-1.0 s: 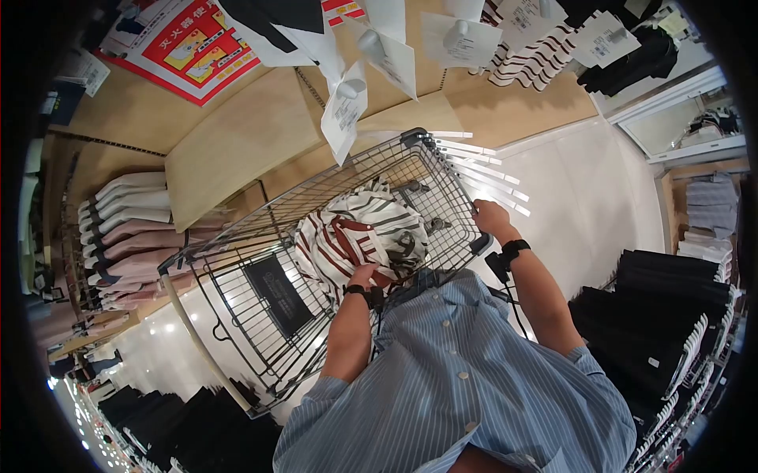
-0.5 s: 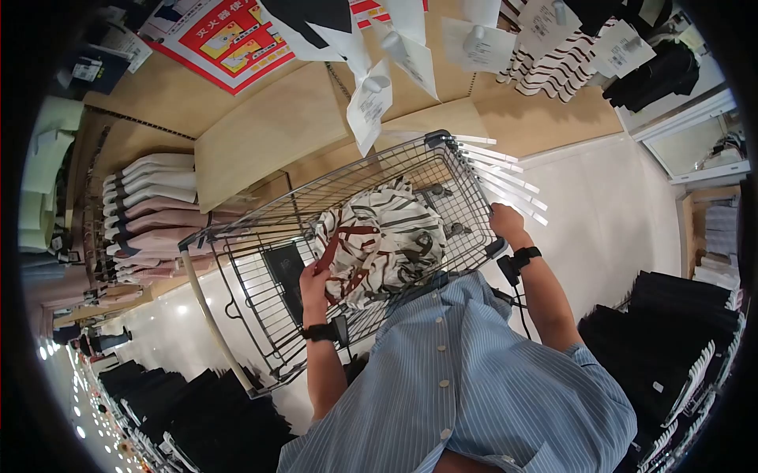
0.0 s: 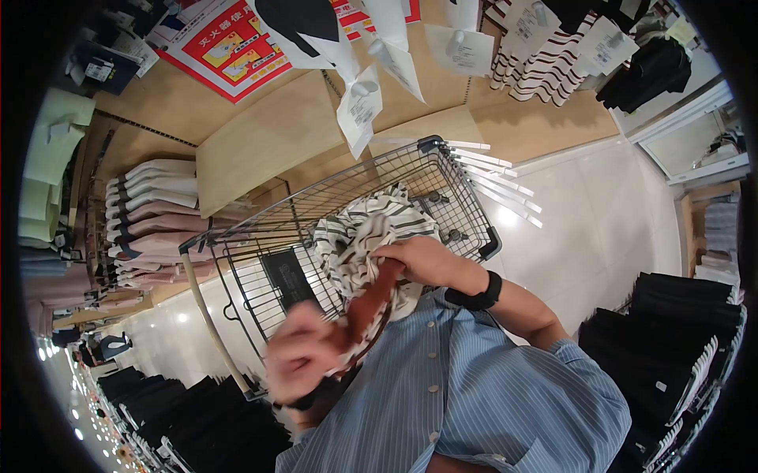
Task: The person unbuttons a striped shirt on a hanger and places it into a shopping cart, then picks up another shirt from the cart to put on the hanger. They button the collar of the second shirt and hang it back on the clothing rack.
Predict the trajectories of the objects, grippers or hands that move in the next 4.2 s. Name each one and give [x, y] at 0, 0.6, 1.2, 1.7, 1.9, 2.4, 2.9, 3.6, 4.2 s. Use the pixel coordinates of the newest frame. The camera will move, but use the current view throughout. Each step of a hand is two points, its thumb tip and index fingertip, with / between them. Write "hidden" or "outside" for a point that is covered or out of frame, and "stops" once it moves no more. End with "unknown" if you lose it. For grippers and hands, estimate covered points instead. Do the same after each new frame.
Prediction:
red and white striped shirt with red collar: [370, 302] [391, 266] [398, 260] [400, 259] [402, 259] [400, 259] [390, 257] [378, 261] [371, 263]
white plastic hanger: [507, 205] [507, 205] [507, 205] [510, 198] [512, 200] [506, 207] [547, 227] [490, 224] [483, 225]
left hand: [327, 350]/[332, 350] [340, 267]/[343, 260] [349, 271]/[347, 265] [355, 275]/[350, 269] [357, 276]/[352, 270] [352, 272]/[347, 267] [330, 267]/[325, 264] [311, 267]/[309, 262] [313, 247]/[304, 241]
right hand: [400, 272]/[373, 245] [444, 251]/[442, 238] [464, 188]/[471, 182] [468, 185]/[475, 192] [468, 187]/[475, 188] [497, 193]/[498, 191] [582, 212]/[575, 211] [485, 218]/[488, 215] [484, 237]/[490, 222]

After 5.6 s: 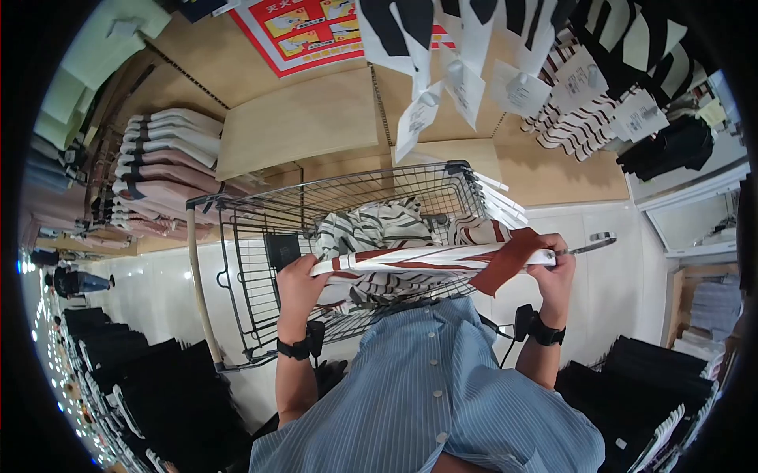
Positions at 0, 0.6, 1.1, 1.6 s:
red and white striped shirt with red collar: [415, 266] [407, 268] [405, 271] [401, 277]
white plastic hanger: [497, 254] [435, 266] [420, 302] [408, 256]
left hand: [338, 273]/[321, 266] [396, 279]/[392, 258] [399, 315]/[395, 292] [341, 287]/[332, 271]
right hand: [521, 268]/[532, 245] [440, 277]/[460, 239] [425, 277]/[431, 229] [492, 235]/[501, 233]

